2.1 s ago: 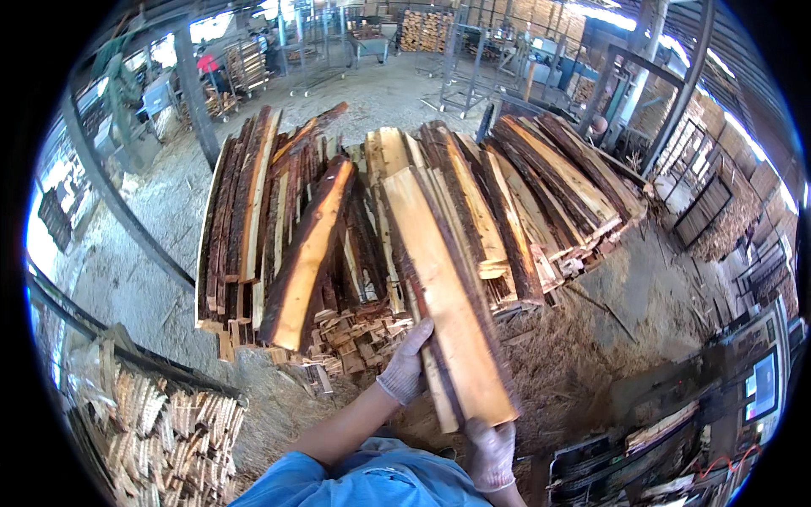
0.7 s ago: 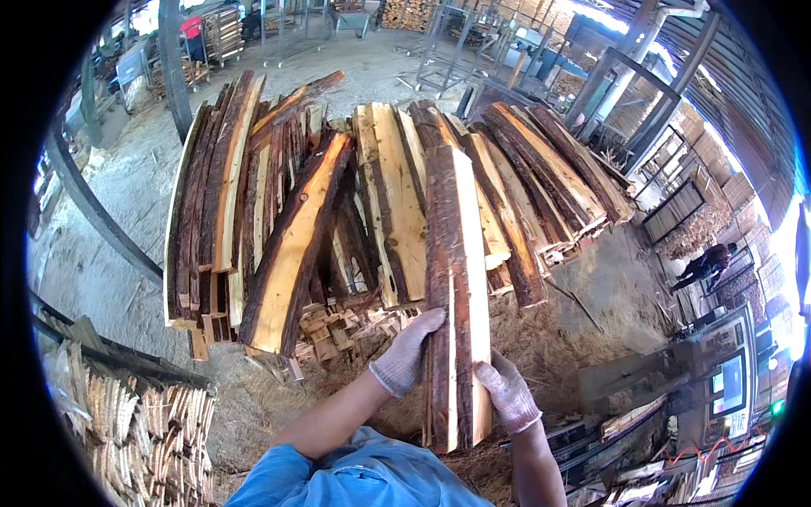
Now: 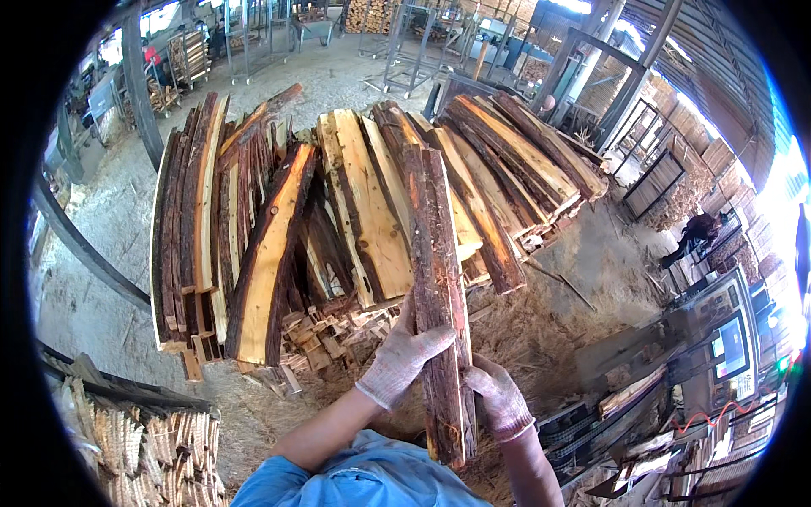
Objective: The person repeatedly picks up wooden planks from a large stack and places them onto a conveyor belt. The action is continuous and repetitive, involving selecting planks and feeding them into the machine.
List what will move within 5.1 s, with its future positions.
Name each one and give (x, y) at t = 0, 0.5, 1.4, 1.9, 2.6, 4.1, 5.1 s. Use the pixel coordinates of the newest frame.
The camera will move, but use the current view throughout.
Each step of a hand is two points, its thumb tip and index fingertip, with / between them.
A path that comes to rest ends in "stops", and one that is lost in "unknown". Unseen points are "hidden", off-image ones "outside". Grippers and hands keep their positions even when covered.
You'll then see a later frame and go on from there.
bundle of bark-edged planks: (438, 298) (441, 304) (517, 311) (623, 424) (629, 433) (613, 403) (630, 385)
left hand: (450, 330)/(432, 293) (399, 311)/(418, 312) (483, 362)/(482, 333) (587, 459)/(593, 439) (627, 445)/(628, 411) (461, 416)/(459, 413) (455, 407)/(454, 406)
right hand: (471, 371)/(448, 358) (491, 372)/(459, 359) (489, 406)/(514, 361) (621, 429)/(628, 428) (626, 436)/(620, 433) (628, 391)/(627, 395) (627, 381)/(637, 383)

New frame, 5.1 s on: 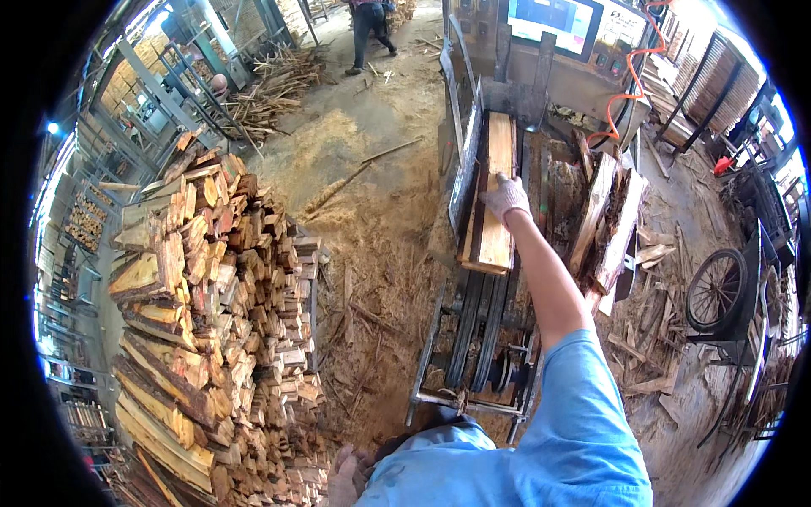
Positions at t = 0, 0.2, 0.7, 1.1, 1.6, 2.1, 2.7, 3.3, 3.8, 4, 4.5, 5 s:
bundle of bark-edged planks: (494, 193) (498, 196) (499, 194) (504, 163) (500, 210) stops
bundle of wide yellow planks: (162, 444) (162, 444) (162, 444) (162, 444) (162, 444) (162, 444) (169, 439) (163, 437) (177, 444) (204, 449) (210, 450) (212, 463)
left hand: (348, 453)/(353, 445) (342, 457)/(345, 447) (336, 466)/(335, 452) (333, 472)/(327, 457) (243, 498)/(227, 495) (215, 479)/(204, 476) (229, 469)/(239, 462) (210, 470)/(218, 459) (219, 467)/(225, 447) (267, 482)/(268, 461) (246, 471)/(253, 458) (261, 479)/(261, 469)
right hand: (485, 195)/(502, 176) (487, 193)/(502, 175) (488, 194)/(504, 176) (489, 195)/(499, 180) (421, 271)/(418, 234) (231, 446)/(196, 431) (165, 417)/(149, 396) (194, 457)/(208, 430) (241, 487)/(235, 445) (258, 464)/(264, 444) (244, 466)/(246, 448) (244, 469)/(228, 453)

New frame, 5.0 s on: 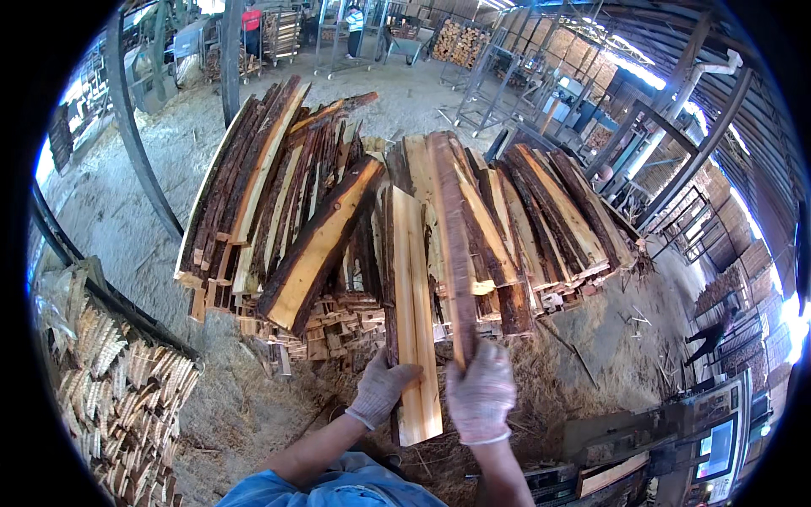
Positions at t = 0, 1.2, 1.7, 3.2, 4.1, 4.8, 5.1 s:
bundle of wide yellow planks: (424, 304) (393, 309) (630, 423) (605, 475) (602, 467) (605, 476) (615, 476)
left hand: (417, 367)/(411, 355) (360, 344)/(372, 335) (567, 477)/(583, 419) (450, 468)/(449, 460) (442, 443)/(438, 441) (435, 444)/(431, 420) (419, 412)/(407, 372)
right hand: (451, 361)/(479, 350) (415, 362)/(428, 332) (585, 459)/(594, 449) (613, 465)/(610, 472) (608, 468)/(608, 479) (614, 476)/(621, 479) (576, 457)/(604, 446)

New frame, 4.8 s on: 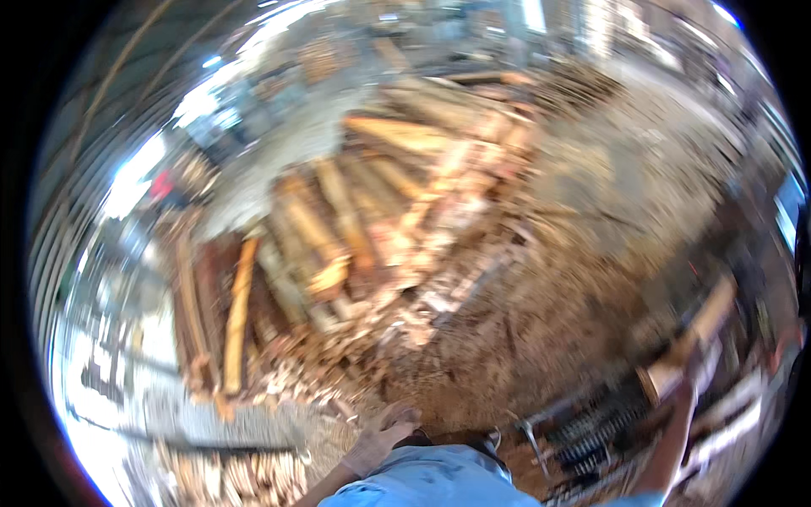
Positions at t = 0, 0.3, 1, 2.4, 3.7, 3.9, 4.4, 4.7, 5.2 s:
wide orange plank with dark bark edges: (238, 314) (238, 314) (255, 317) (287, 266) stops
bundle of reddish bark-edged planks: hidden hidden (220, 319) (223, 307) (251, 346) (260, 353) (262, 352) (269, 346) (338, 324)
bundle of pale bark-edged planks: hidden hidden (209, 336) (221, 327) (240, 365) (245, 371) (246, 373) (255, 374) (279, 374)
left hand: (408, 428)/(408, 405) (357, 408)/(340, 380) (283, 374)/(256, 353) (257, 359)/(251, 358) (250, 382)/(274, 373) (243, 382)/(263, 376) (257, 384)/(273, 374) (262, 387)/(285, 376) (283, 391)/(296, 379)
right hand: (699, 331)/(711, 328) (599, 362)/(622, 333) (276, 357)/(285, 345) (236, 338)/(259, 326) (273, 397)/(288, 392) (299, 403)/(296, 406) (275, 397)/(291, 375) (282, 387)/(310, 349) (371, 437)/(415, 373)

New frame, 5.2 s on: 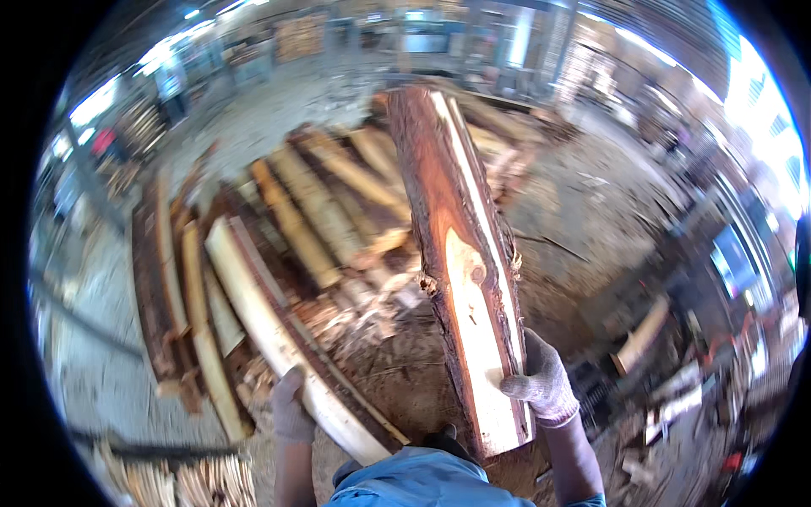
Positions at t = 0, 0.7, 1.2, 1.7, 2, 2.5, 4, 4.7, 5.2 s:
bundle of reddish bark-edged planks: (466, 273) (665, 370) (640, 333) (639, 329) (640, 328) (642, 324) (642, 324) (642, 324) hidden
bundle of pale bark-edged planks: (294, 349) (432, 287) (372, 289) (380, 301) (373, 301) (439, 292) (597, 313) (646, 341) (637, 332)
knotty reddish bark slab: hidden hidden hidden hidden (654, 336) (681, 389) stops
left hand: (297, 372)/(305, 357) (426, 337)/(414, 308) (362, 346)/(353, 342) (373, 344)/(367, 343) (367, 343)/(357, 343) (420, 346)/(412, 331) (590, 351)/(587, 339) (453, 387)/(450, 382) (397, 399)/(394, 395)
right hand: (502, 388)/(499, 331) (651, 389)/(649, 387) (630, 341)/(634, 338) (621, 331)/(634, 342) (639, 332)/(638, 337) (674, 381)/(685, 385) (575, 384)/(570, 351) (640, 342)/(633, 350) (639, 332)/(639, 342)

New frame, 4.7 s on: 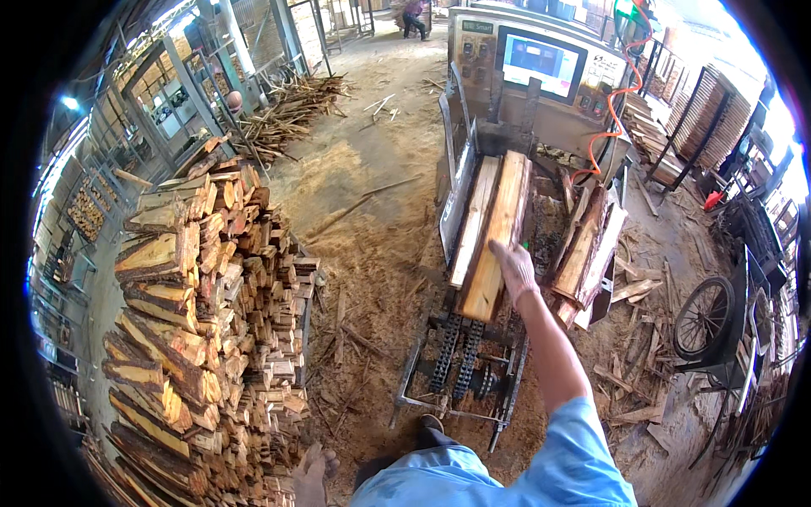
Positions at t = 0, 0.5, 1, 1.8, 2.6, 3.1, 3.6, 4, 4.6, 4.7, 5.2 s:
bundle of pale bark-edged planks: (498, 234) (490, 225) (476, 225) (479, 224) (475, 223) (475, 223) (475, 223) (475, 223) hidden hidden hidden
long yellowish plank: hidden hidden hidden hidden hidden hidden hidden outside outside outside (136, 505)
left hand: (318, 455)/(323, 445) (312, 477)/(316, 471) (331, 447)/(325, 435) (335, 453)/(334, 440) (320, 470)/(315, 450) (285, 483)/(280, 466) (290, 493)/(289, 471) (279, 495)/(274, 475) outside outside outside
right hand: (490, 242)/(495, 251) (490, 224)/(503, 229) (498, 245)/(503, 237) (468, 243)/(481, 238) (361, 426)/(357, 399) (347, 431)/(347, 411) (350, 480)/(352, 461) (348, 469)/(347, 449) (280, 495)/(271, 488) outside outside/(147, 505)

